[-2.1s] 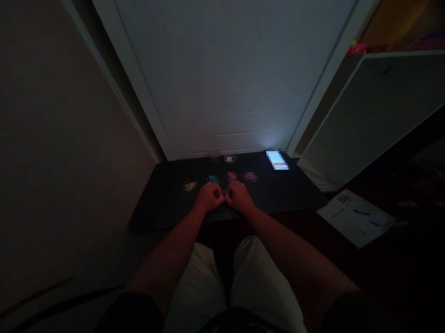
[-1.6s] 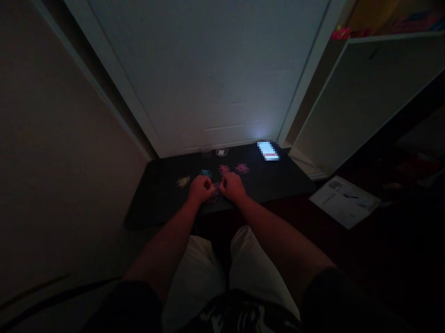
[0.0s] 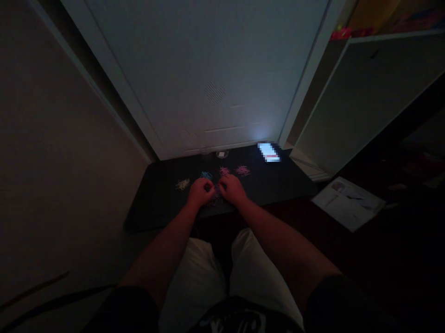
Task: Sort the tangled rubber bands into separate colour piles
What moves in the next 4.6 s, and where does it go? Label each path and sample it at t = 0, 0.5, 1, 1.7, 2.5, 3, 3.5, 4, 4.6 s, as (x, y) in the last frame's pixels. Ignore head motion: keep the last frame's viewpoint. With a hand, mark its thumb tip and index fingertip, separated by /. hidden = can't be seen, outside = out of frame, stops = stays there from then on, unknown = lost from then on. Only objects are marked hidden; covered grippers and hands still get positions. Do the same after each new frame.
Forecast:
yellow rubber band: hidden (192, 182) (183, 185) (183, 185) hidden hidden hidden hidden hidden
left hand: (212, 188)/(211, 189) (192, 184)/(190, 184) (182, 185)/(180, 187) (181, 185)/(180, 187) (210, 203)/(208, 197) (212, 187)/(212, 187) (221, 192)/(220, 190) (218, 191)/(218, 190) (216, 189)/(216, 189)

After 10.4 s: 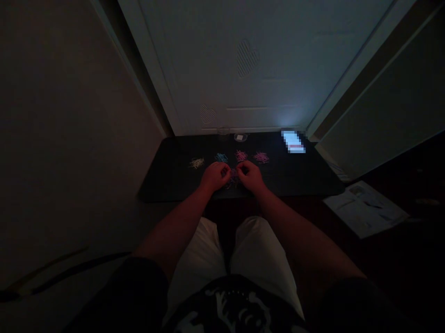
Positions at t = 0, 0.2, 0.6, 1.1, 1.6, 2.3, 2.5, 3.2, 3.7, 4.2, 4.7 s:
pink rubber band: hidden hidden hidden (236, 169) (240, 162) (245, 156) (246, 157) hidden hidden hidden hidden
left hand: (229, 172)/(229, 172) (229, 172)/(229, 172) (229, 172)/(229, 172) (229, 174)/(229, 174) (229, 172)/(229, 171) (229, 172)/(229, 173) (228, 172)/(227, 173) (226, 167)/(230, 169) (211, 163)/(216, 163) (221, 189)/(223, 186) (222, 187)/(222, 184)
right hand: (238, 170)/(236, 170) (232, 173)/(234, 172) (236, 171)/(235, 172) (238, 170)/(236, 171) (241, 166)/(240, 166) (246, 158)/(244, 158) (248, 158)/(243, 160) (241, 173)/(241, 175) (244, 169)/(243, 170) (241, 182)/(242, 180) (237, 185)/(238, 185)

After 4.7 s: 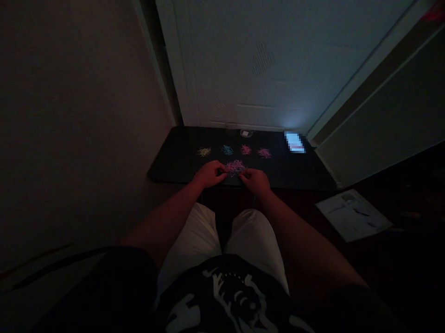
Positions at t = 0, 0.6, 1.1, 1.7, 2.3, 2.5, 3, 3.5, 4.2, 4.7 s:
left hand: (226, 175)/(226, 173) (235, 167)/(235, 164) (232, 166)/(232, 167) (232, 166)/(231, 168) (231, 166)/(231, 167) stops
right hand: (240, 176)/(241, 177) (241, 164)/(240, 168) (234, 165)/(233, 166) (235, 165)/(234, 167) (237, 166)/(236, 167) (236, 166)/(237, 168) (236, 166)/(235, 167) (236, 166)/(234, 166) (235, 168)/(234, 165) (235, 167)/(236, 169)

